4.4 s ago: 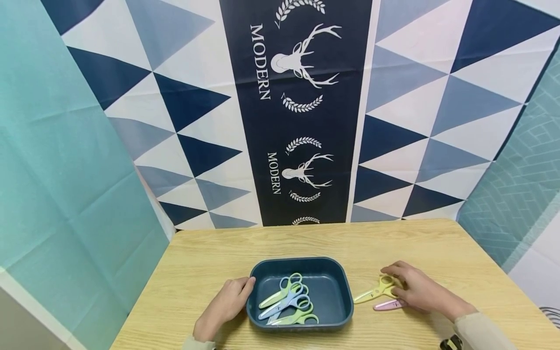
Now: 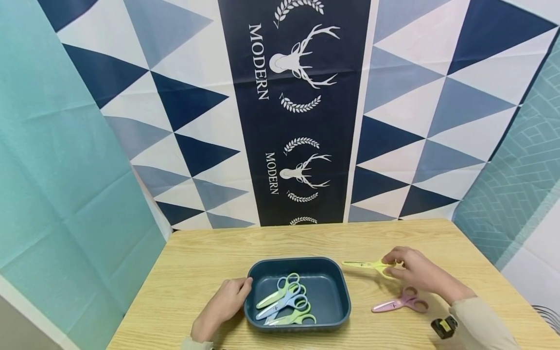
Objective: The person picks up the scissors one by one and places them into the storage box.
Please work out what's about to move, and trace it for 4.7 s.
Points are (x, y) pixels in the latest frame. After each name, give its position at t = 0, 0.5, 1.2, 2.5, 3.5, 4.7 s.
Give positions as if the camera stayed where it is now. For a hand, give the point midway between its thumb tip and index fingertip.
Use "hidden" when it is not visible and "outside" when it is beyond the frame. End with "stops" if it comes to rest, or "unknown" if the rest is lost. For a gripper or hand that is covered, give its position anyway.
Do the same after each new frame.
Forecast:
yellow scissors: (371, 265) (371, 259) (364, 251) (347, 250) (330, 250) (311, 257)
right hand: (391, 267) (391, 263) (386, 254) (371, 254) (352, 254) (333, 259)

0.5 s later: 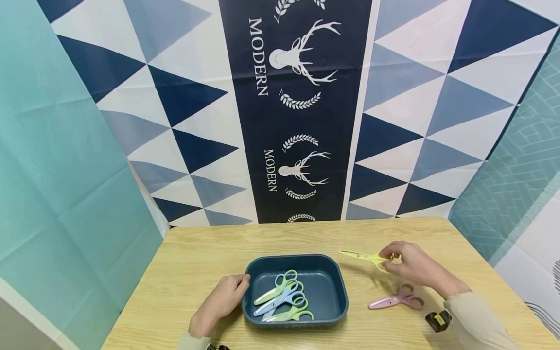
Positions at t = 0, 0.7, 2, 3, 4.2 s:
yellow scissors: (368, 257) (362, 248) (345, 248) (328, 248) (309, 255)
right hand: (389, 261) (384, 252) (369, 252) (350, 252) (332, 257)

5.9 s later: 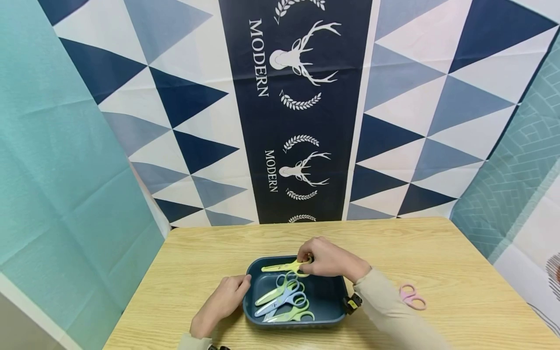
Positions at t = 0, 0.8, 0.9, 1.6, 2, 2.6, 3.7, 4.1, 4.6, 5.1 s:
yellow scissors: (288, 266) (282, 275) (281, 275) (281, 280) stops
right hand: (309, 266) (304, 273) (303, 274) (301, 278) (304, 283) (302, 282) (307, 277) (316, 267) (325, 262) (333, 258)

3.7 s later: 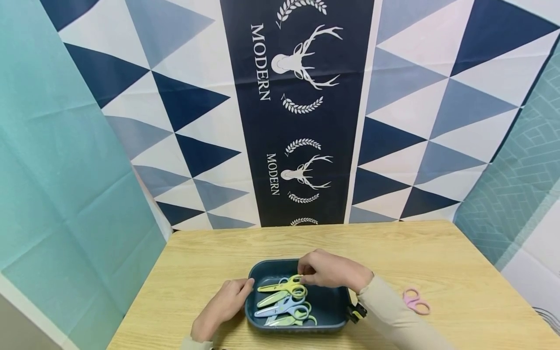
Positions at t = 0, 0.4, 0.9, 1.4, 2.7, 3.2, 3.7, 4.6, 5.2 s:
right hand: (309, 281) (318, 271) (327, 266) (336, 262) (368, 267) (376, 270) (380, 276) (403, 280) (417, 286)

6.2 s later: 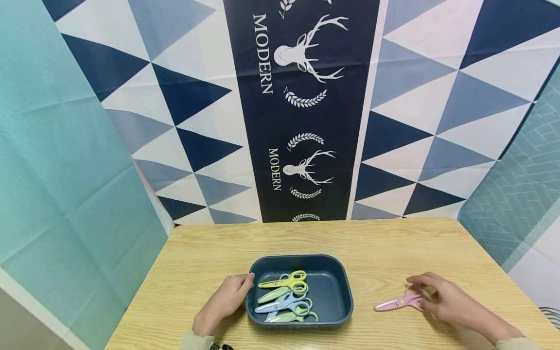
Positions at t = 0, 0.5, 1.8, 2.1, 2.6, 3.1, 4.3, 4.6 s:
pink scissors: (402, 302) (402, 302) (401, 303) (400, 302) (398, 297) (397, 293) (397, 285) (397, 282)

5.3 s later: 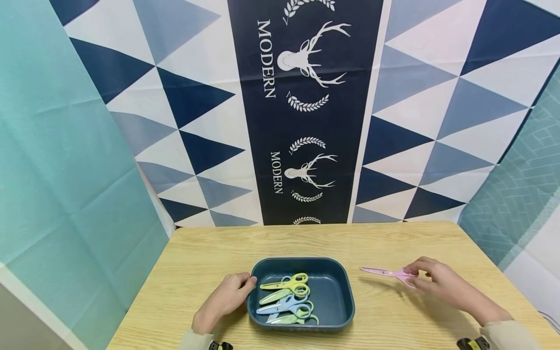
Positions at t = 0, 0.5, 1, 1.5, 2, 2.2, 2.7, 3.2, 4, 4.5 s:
pink scissors: (392, 273) (390, 268) (383, 261) (376, 260) (372, 261) (369, 260) (359, 259) (343, 261) (331, 266) (319, 266)
right hand: (415, 275) (414, 272) (407, 266) (399, 264) (394, 263) (392, 262) (381, 261) (367, 263) (355, 267) (342, 267)

